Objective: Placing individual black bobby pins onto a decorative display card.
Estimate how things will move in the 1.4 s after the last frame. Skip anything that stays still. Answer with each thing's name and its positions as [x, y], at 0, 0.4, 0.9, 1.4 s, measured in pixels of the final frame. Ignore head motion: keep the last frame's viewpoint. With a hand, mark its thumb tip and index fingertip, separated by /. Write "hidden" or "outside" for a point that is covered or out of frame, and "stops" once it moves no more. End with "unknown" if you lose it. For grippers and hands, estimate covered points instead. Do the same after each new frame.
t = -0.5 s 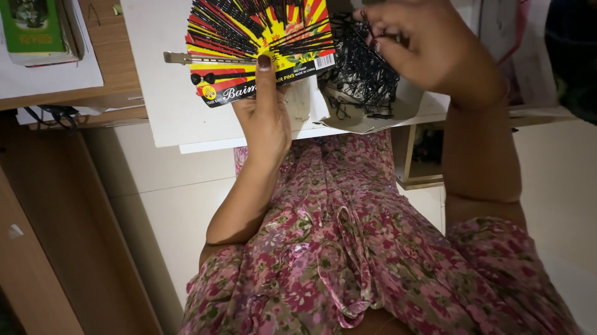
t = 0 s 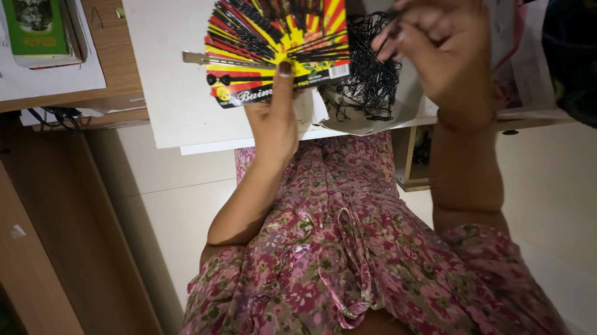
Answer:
red and yellow bobby pin display card: [277, 46] [294, 50] stops
single black bobby pin: [394, 16] [392, 34] [388, 40] [392, 42]
left hand: [284, 76]/[295, 117] [297, 83]/[305, 125] [295, 81]/[301, 128] [300, 81]/[300, 129]
right hand: [398, 20]/[383, 35] [427, 20]/[433, 14] [423, 28]/[429, 24] [429, 28]/[432, 23]

